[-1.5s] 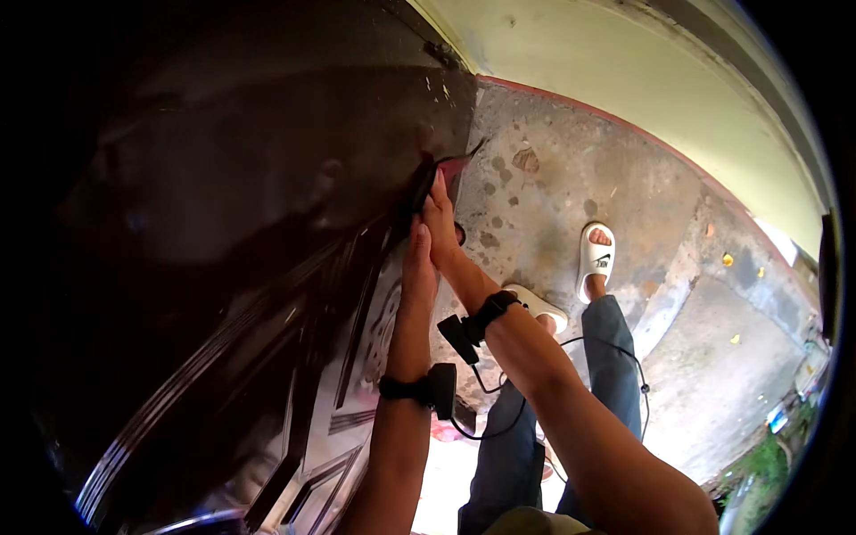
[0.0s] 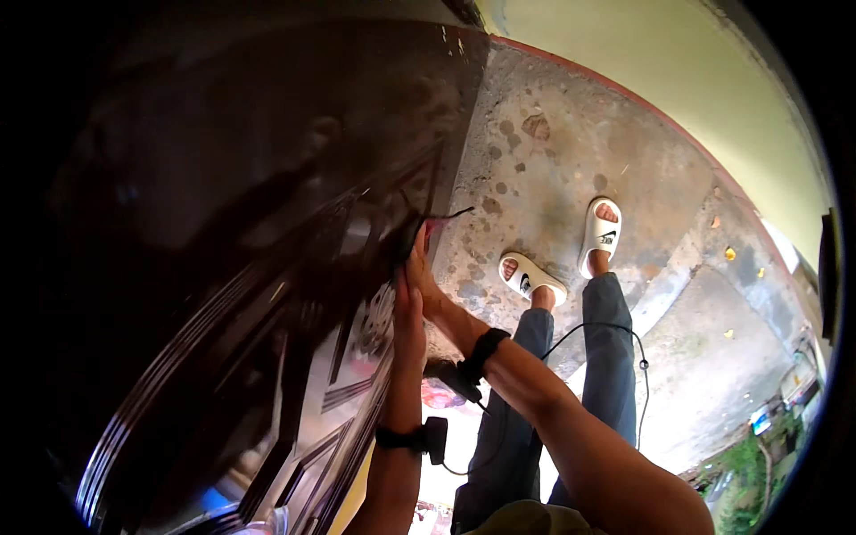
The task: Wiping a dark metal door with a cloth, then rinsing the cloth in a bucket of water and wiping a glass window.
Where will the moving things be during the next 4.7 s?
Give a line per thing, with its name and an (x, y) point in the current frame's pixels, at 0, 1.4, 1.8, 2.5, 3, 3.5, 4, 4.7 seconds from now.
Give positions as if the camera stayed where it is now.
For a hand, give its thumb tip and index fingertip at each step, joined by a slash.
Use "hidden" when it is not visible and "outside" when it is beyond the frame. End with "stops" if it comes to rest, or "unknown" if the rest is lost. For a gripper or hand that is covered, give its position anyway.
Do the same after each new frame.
pink and dark gray cloth: (415, 235) (403, 208) (347, 374) (362, 338) (395, 316) (413, 253) (377, 344) (383, 361)
left hand: (409, 282)/(405, 249) (383, 286)/(385, 237) (352, 460)/(341, 411) (341, 433)/(343, 380) (381, 369)/(382, 337) (394, 311)/(397, 279) (376, 413)/(370, 385) (368, 394)/(379, 376)
right hand: (406, 229)/(414, 203) (385, 235)/(395, 191) (327, 408)/(341, 362) (340, 358)/(355, 317) (389, 317)/(401, 294) (387, 274)/(400, 239) (359, 365)/(378, 327) (381, 361)/(372, 346)

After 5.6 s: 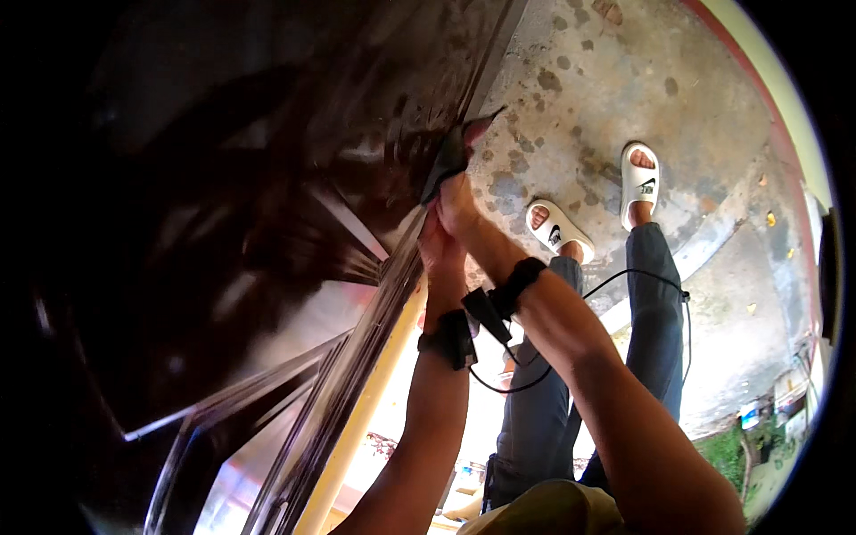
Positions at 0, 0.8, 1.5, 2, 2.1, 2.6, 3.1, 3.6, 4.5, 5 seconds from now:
pink and dark gray cloth: (452, 154) (373, 102) hidden hidden hidden hidden hidden hidden hidden hidden
left hand: (428, 203)/(435, 184) (337, 231)/(363, 169) unknown
right hand: (453, 158)/(435, 159) (387, 157)/(406, 75) unknown

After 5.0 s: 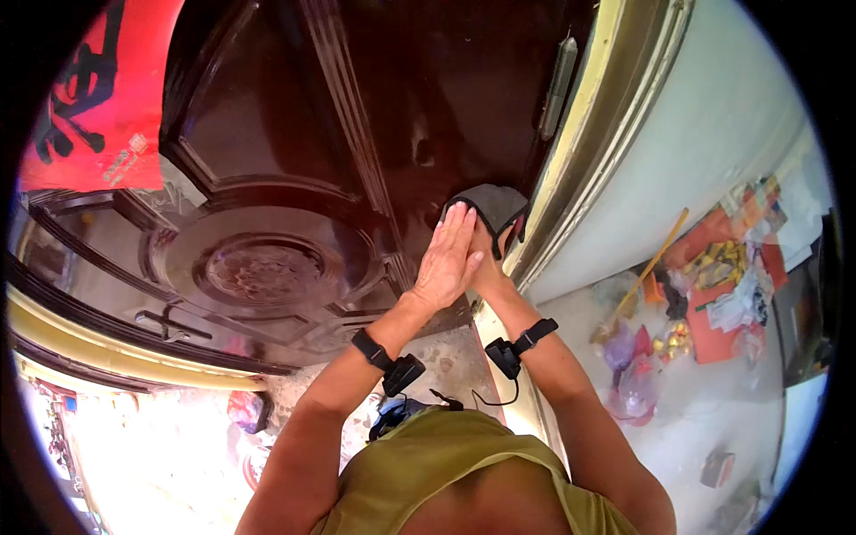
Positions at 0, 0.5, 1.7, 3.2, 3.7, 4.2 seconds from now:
pink and dark gray cloth: (490, 217) (479, 211) (457, 268) (453, 266) (453, 264) (454, 257)
left hand: (475, 250)/(465, 209) (480, 251)/(465, 203) (447, 272)/(449, 264) (451, 270)/(454, 255) (453, 270)/(453, 247) (458, 268)/(450, 241)
right hand: (445, 237)/(451, 208) (440, 239)/(451, 203) (457, 259)/(456, 259) (461, 253)/(458, 256) (460, 248)/(458, 251) (457, 238)/(454, 242)

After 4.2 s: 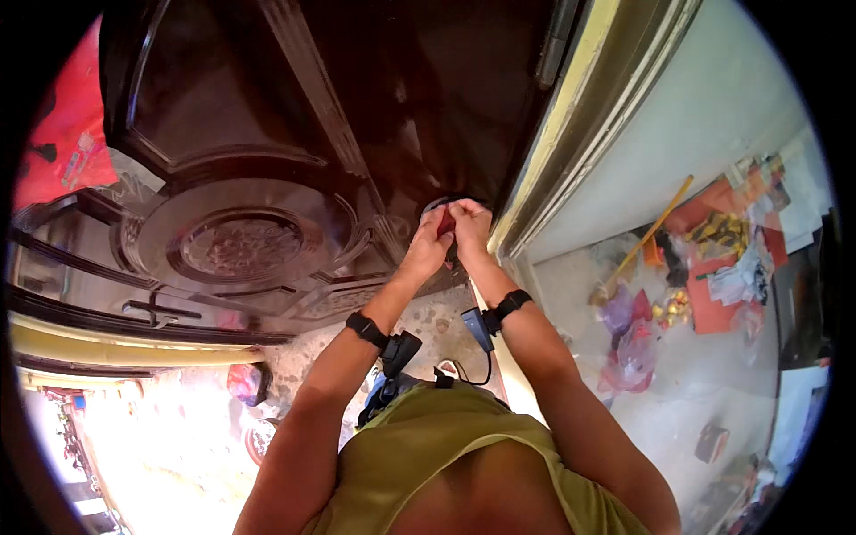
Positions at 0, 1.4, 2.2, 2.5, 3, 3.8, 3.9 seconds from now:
pink and dark gray cloth: (447, 218) (462, 224) (404, 209) (408, 231) (402, 216) (392, 155) (396, 167)
left hand: (450, 229)/(442, 200) (462, 229)/(460, 200) (405, 229)/(398, 194) (406, 244)/(402, 218) (404, 230)/(397, 198) (390, 167)/(384, 129) (395, 179)/(390, 144)
right hand: (450, 196)/(446, 201) (464, 201)/(463, 202) (407, 192)/(408, 194) (409, 213)/(411, 216) (405, 195)/(406, 197) (394, 115)/(394, 119) (399, 133)/(400, 136)

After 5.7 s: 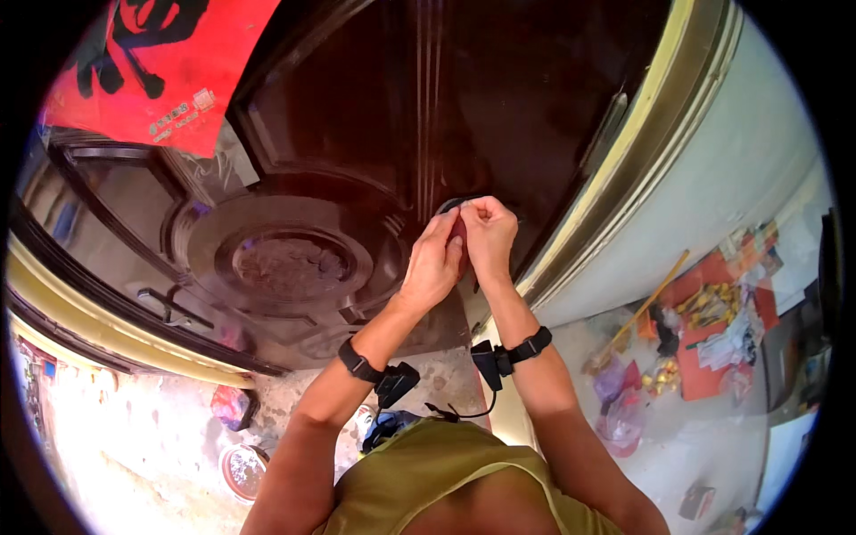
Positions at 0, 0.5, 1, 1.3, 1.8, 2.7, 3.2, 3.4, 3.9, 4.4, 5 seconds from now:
pink and dark gray cloth: (459, 227) (459, 222) (461, 228) (453, 199) (441, 206) (581, 66) outside (590, 35) hidden hidden hidden
left hand: (455, 236)/(458, 204) (453, 234)/(455, 202) (458, 236)/(460, 206) (455, 213)/(451, 172) (439, 234)/(443, 191) (568, 105)/(591, 70) (600, 20)/outside (575, 71)/(594, 35) unknown
right hand: (467, 198)/(466, 205) (468, 195)/(466, 202) (470, 200)/(469, 204) (462, 166)/(462, 170) (454, 185)/(450, 180) (581, 94)/(602, 67) (619, 11)/outside (595, 67)/(613, 32) unknown

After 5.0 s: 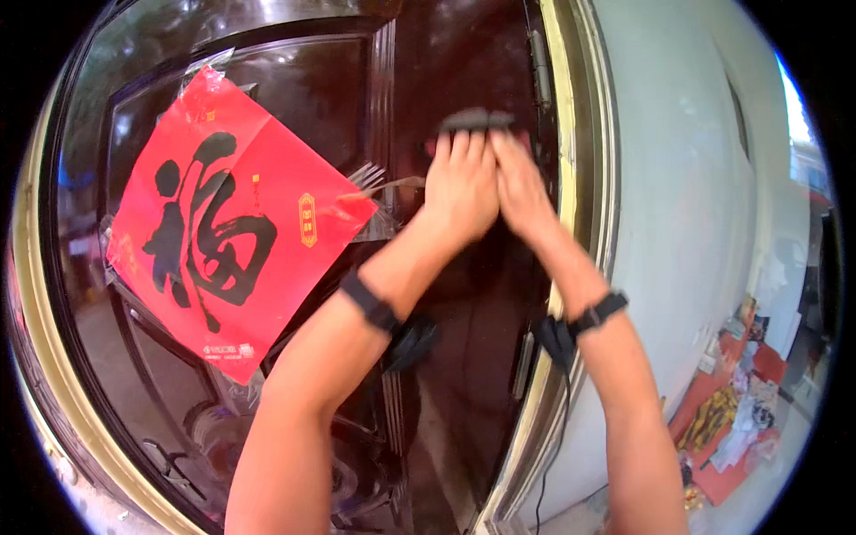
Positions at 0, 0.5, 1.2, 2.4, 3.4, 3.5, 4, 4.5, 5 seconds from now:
pink and dark gray cloth: (477, 134) (470, 73) (382, 11) (513, 43) (556, 15) (554, 35) (550, 195) (523, 154) (551, 168)
left hand: (489, 171)/(487, 134) (486, 101)/(484, 65) (385, 12)/outside (492, 79)/(493, 42) (456, 40)/outside (448, 40)/outside (471, 119)/(469, 67) (500, 173)/(508, 122) (527, 222)/(532, 171)
right hand: (498, 154)/(490, 127) (493, 83)/(495, 66) outside (494, 5)/(526, 3) (550, 4)/outside (547, 13)/(551, 7) (562, 166)/(571, 151) (501, 120)/(511, 85) (525, 175)/(544, 142)

